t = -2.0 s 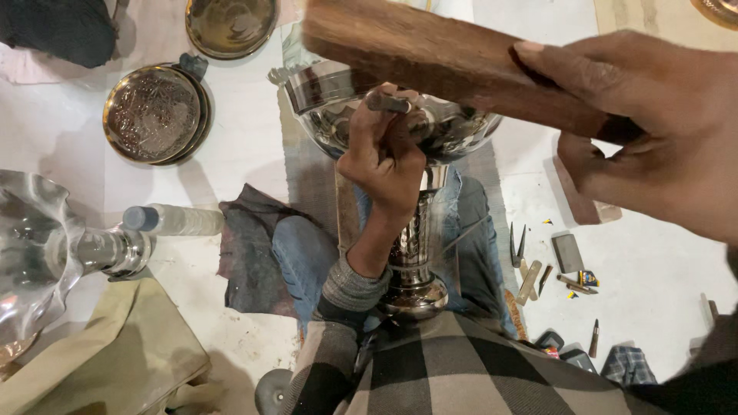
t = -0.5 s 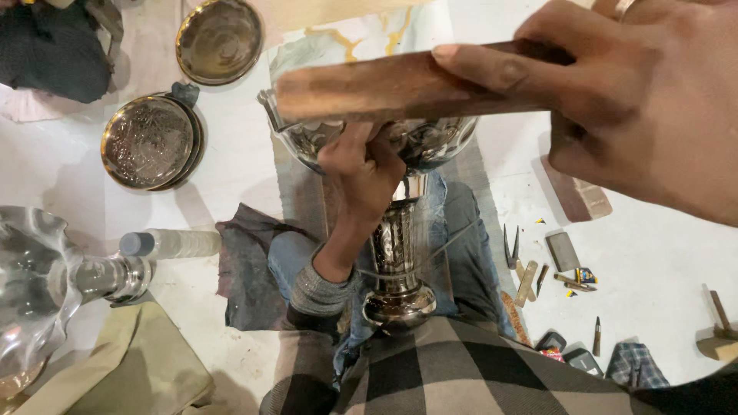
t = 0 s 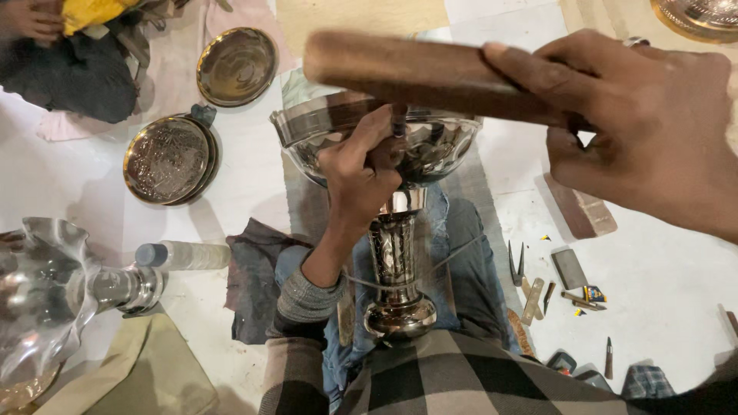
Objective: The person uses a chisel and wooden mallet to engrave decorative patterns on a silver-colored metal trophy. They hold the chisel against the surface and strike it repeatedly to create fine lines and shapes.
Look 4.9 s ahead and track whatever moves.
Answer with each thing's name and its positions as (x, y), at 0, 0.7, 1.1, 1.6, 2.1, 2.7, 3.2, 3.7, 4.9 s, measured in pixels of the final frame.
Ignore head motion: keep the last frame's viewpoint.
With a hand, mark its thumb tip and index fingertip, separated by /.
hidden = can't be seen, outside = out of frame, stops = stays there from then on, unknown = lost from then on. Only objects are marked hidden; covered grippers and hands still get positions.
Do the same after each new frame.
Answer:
wooden mallet stick: (444, 77) (495, 71) (530, 87) (529, 97) (503, 96) (451, 97) (501, 84) (479, 127) (602, 202)
small dark chisel: (398, 119) (407, 121) (417, 125) (397, 122) (406, 123) (403, 131) (412, 132) hidden (441, 160)
left hand: (378, 140)/(386, 110) (391, 149)/(403, 114) (390, 148)/(411, 114) (389, 135)/(396, 108) (382, 147)/(394, 112) (382, 142)/(397, 120) (386, 147)/(405, 119) (390, 151)/(414, 124) (395, 160)/(443, 142)
right hand: (567, 132)/(500, 56) (562, 140)/(530, 59) (575, 160)/(571, 85) (564, 167)/(572, 90) (549, 165)/(553, 101) (551, 129)/(497, 77) (553, 149)/(523, 83) (556, 168)/(573, 113) (524, 224)/(548, 202)

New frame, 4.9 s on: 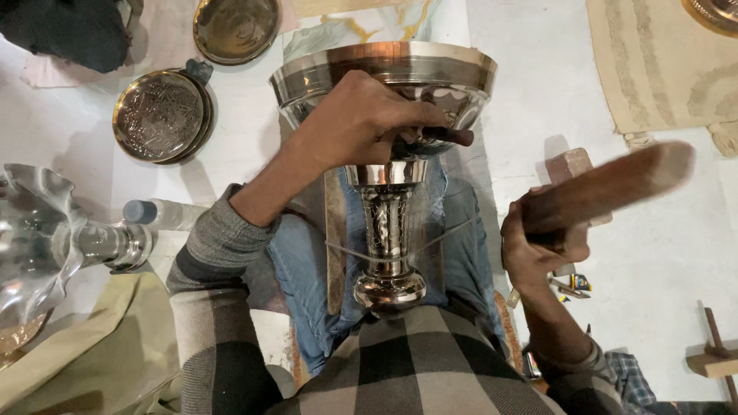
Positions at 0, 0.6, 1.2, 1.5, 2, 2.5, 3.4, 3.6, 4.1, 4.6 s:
wooden mallet stick: (602, 190) (547, 209) (489, 204) (531, 219) (545, 233) (542, 255) (524, 251) (533, 277) (490, 217) (505, 226)
small dark chisel: (444, 135) (439, 144) (436, 153) (433, 152) (440, 156) (289, 105) (324, 210) (365, 194) (365, 198) (386, 230)
left hand: (397, 132)/(448, 116) (398, 143)/(444, 128) (394, 146)/(434, 140) (395, 149)/(434, 140) (392, 138)/(439, 136) (322, 113)/(308, 99) (345, 219)/(329, 200) (382, 208)/(368, 183) (383, 215)/(366, 187) (396, 244)/(390, 217)
right hand: (521, 208)/(548, 187) (497, 223)/(530, 201) (482, 220)/(502, 202) (487, 216)/(522, 197) (480, 221)/(513, 185) (467, 247)/(509, 227) (449, 249)/(459, 243) (447, 256)/(455, 250) (457, 279)/(464, 268) (455, 277)/(461, 272)

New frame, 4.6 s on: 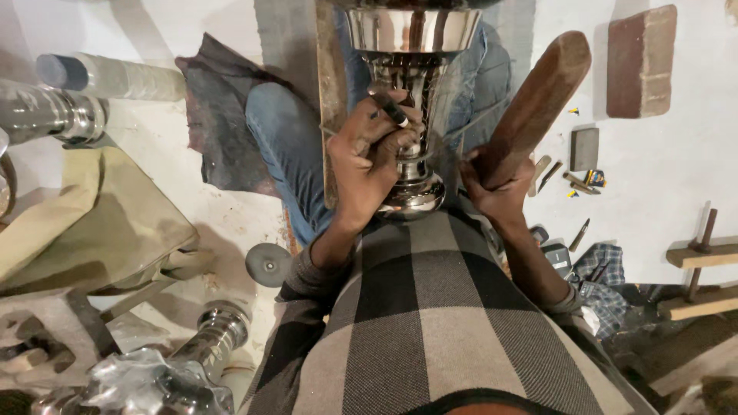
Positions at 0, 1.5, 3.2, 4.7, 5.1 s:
wooden mallet stick: (533, 110) (515, 165) (516, 194) stops
small dark chisel: (394, 112) (367, 171) outside outside outside
large engraved silver trophy: (413, 46) (403, 46) (421, 18) (422, 30) (426, 15)
flat tan metal strip: (539, 173) hidden (425, 109) (425, 147) (474, 49)
left hand: (405, 129)/(401, 95) (401, 191)/(376, 160) outside outside outside
right hand: (463, 167)/(471, 162) (537, 140)/(545, 148) (449, 75)/(421, 87) (444, 122)/(411, 114) (447, 66)/(428, 65)

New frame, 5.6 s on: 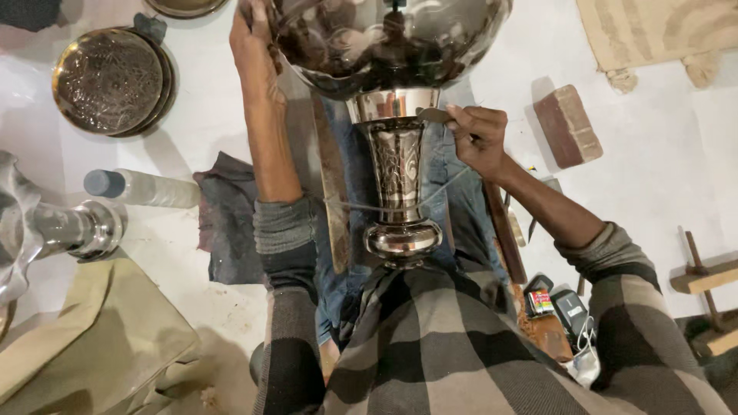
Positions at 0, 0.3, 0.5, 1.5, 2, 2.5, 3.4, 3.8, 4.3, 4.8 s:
small dark chisel: (245, 19) (244, 19) (238, 32) hidden hidden hidden (249, 35) (258, 37) (267, 75) (275, 111)
large engraved silver trophy: (393, 106) (388, 118) (387, 124) (381, 130) (378, 133) (393, 115) (393, 123) (396, 117) stops
flat tan metal strip: (438, 115) (436, 129) (425, 128) (433, 116) (437, 118) (429, 163) (410, 213) (410, 143) (418, 150) (387, 137)
left hand: outside outside (250, 10)/(254, 0) unknown
right hand: (430, 135)/(406, 138) (429, 147)/(414, 129) (417, 165)/(399, 148) (430, 141)/(413, 123) (427, 152)/(415, 133) (436, 143)/(409, 139) (424, 182)/(398, 190) (435, 154)/(412, 139) (442, 159)/(424, 137) (421, 155)/(401, 147)

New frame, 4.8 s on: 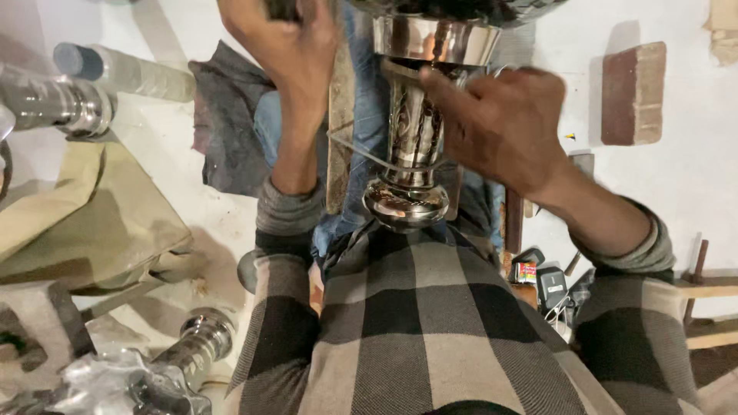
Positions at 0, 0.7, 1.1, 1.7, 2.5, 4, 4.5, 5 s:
wooden mallet stick: (514, 219) (514, 219) (514, 219) (514, 219) (514, 219) (519, 163) (530, 159) (554, 158)
small dark chisel: (283, 9) (344, 123) (369, 170) (382, 139) (282, 153) (431, 160) stops
large engraved silver trophy: (432, 52) (428, 109) (427, 106) (422, 112) (420, 101) (395, 107) stops
flat tan metal strip: (413, 74) (519, 121) (539, 190) (535, 196) stops
left hand: outside (429, 136)/(398, 88) (392, 157)/(386, 135) (394, 154)/(387, 132) (300, 125)/(293, 139) (384, 196)/(423, 146) stops
right hand: (449, 102)/(428, 86) (524, 132)/(516, 137) (548, 185)/(548, 179) (438, 208)/(453, 152) (459, 198)/(450, 167) (491, 219)/(507, 176) (521, 223)/(535, 169) (546, 224)/(557, 178)

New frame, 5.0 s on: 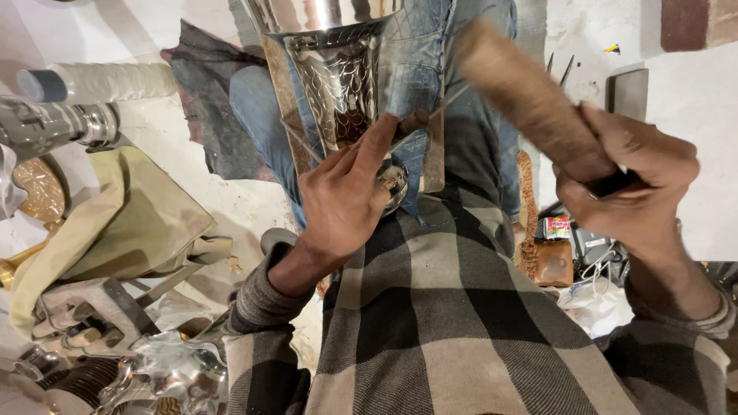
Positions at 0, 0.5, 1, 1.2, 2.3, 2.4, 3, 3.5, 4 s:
wooden mallet stick: (542, 110) (507, 111) (383, 244) (383, 238) (371, 240) (371, 240) (485, 87) (489, 105) (509, 131)
small dark chisel: (408, 126) (348, 139) (291, 132) (291, 128) (302, 105) (305, 101) (323, 105) (348, 112) (413, 134)
large engraved silver trophy: (339, 75) (339, 75) (354, 73) (355, 69) (343, 69) (343, 68) (370, 60) (364, 62) hidden
left hand: (369, 174)/(386, 112) (347, 159)/(346, 126) (325, 142)/(294, 121) (320, 135)/(292, 114) (326, 113)/(300, 93) (329, 109)/(305, 88) (329, 125)/(316, 101) (370, 130)/(358, 108) (371, 166)/(393, 121)
right hand: (575, 173)/(584, 115) (516, 175)/(520, 156) (402, 225)/(413, 169) (408, 225)/(421, 169) (423, 207)/(392, 189) (418, 206)/(386, 191) (440, 181)/(451, 142) (432, 194)/(447, 137) (507, 178)/(515, 127)

